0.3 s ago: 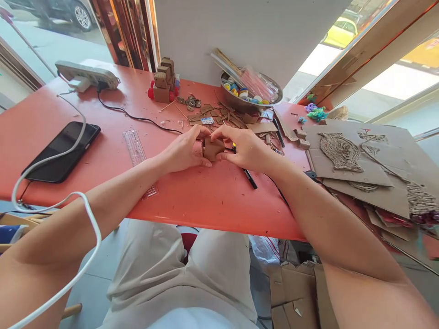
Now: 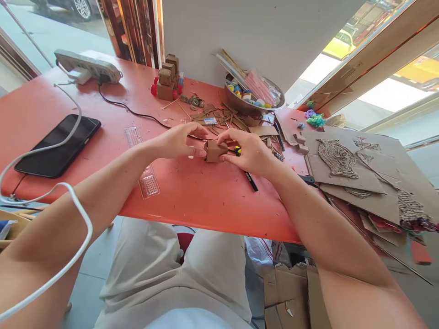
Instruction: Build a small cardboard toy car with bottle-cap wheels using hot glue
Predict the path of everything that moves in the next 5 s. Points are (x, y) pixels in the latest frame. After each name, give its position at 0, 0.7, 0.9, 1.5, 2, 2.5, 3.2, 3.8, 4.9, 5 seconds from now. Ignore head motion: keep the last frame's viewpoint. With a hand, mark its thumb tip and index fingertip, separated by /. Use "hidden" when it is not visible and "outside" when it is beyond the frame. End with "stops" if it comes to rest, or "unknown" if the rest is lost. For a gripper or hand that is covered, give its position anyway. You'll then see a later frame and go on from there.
folded cardboard cover piece: (215, 151) (216, 152) (215, 152) (215, 152) (212, 148) (209, 147) (208, 146) stops
left hand: (207, 156)/(207, 138) (203, 151)/(200, 145) (201, 150)/(200, 144) (203, 152)/(202, 144) (208, 153)/(218, 138) (211, 154)/(218, 140) (206, 152)/(213, 135) (210, 153)/(215, 139) (208, 152)/(211, 139) (208, 152)/(211, 139)
right hand: (220, 158)/(217, 149) (218, 159)/(218, 147) (216, 159)/(215, 148) (216, 158)/(214, 149) (213, 161)/(217, 147) (221, 150)/(222, 144) (220, 150)/(225, 141) (219, 149)/(223, 139) stops

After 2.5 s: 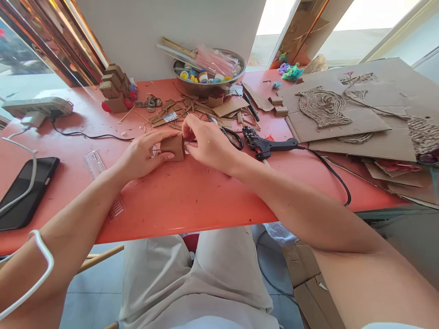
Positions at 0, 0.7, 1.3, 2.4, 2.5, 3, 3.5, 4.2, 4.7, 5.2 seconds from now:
folded cardboard cover piece: (172, 147) (171, 146) (171, 146) (170, 146) (170, 146) (171, 146) (173, 145) (176, 134) (178, 131) (170, 131)
cardboard chassis with white bottle-cap wheels: (174, 154) (172, 153) (173, 151) (172, 152) (172, 152) (173, 153) (177, 150) (172, 141) (175, 137) (175, 141)
left hand: (176, 153)/(183, 136) (171, 152)/(177, 133) (175, 153)/(180, 136) (175, 152)/(177, 137) (174, 152)/(178, 137) (175, 154)/(179, 138) (179, 156)/(177, 138) (182, 146)/(164, 124) (181, 142)/(166, 122) (173, 135)/(171, 123)
right hand: (186, 145)/(181, 139) (185, 146)/(182, 136) (183, 145)/(179, 134) (184, 146)/(179, 134) (183, 145)/(179, 133) (182, 144)/(178, 133) (176, 153)/(172, 144) (168, 152)/(183, 124) (160, 151)/(182, 124) (160, 149)/(164, 124)

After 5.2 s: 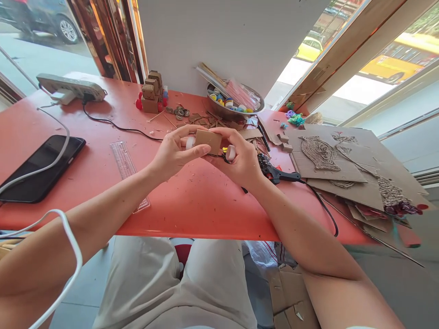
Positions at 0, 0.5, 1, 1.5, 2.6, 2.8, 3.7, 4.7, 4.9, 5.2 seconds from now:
left hand: (215, 147)/(206, 135) (214, 150)/(206, 137) (218, 158)/(211, 135) (216, 156)/(208, 133) (214, 154)/(207, 131) (212, 155)/(205, 131) (210, 162)/(201, 134) (208, 150)/(207, 135) stops
right hand: (197, 156)/(202, 135) (199, 155)/(199, 134) (202, 155)/(203, 135) (202, 157)/(201, 132) (200, 154)/(200, 132) (200, 156)/(200, 133) (206, 154)/(203, 140) (202, 161)/(200, 134) stops

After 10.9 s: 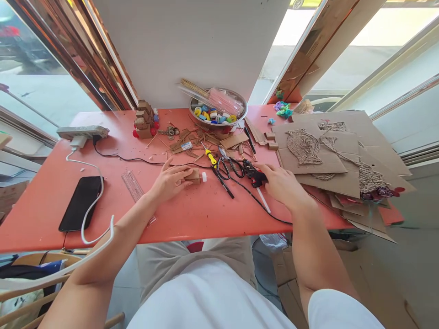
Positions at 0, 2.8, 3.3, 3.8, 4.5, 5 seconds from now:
black hot glue gun: (255, 175) (224, 170) (223, 175) (223, 178) (215, 177) (210, 176)
left hand: (189, 181)/(192, 174) (191, 181)/(190, 163) stops
right hand: (267, 179)/(249, 167) (209, 176)/(208, 177) (210, 180)/(209, 182) (212, 184)/(212, 188) (201, 182)/(214, 193) (196, 182)/(213, 193)

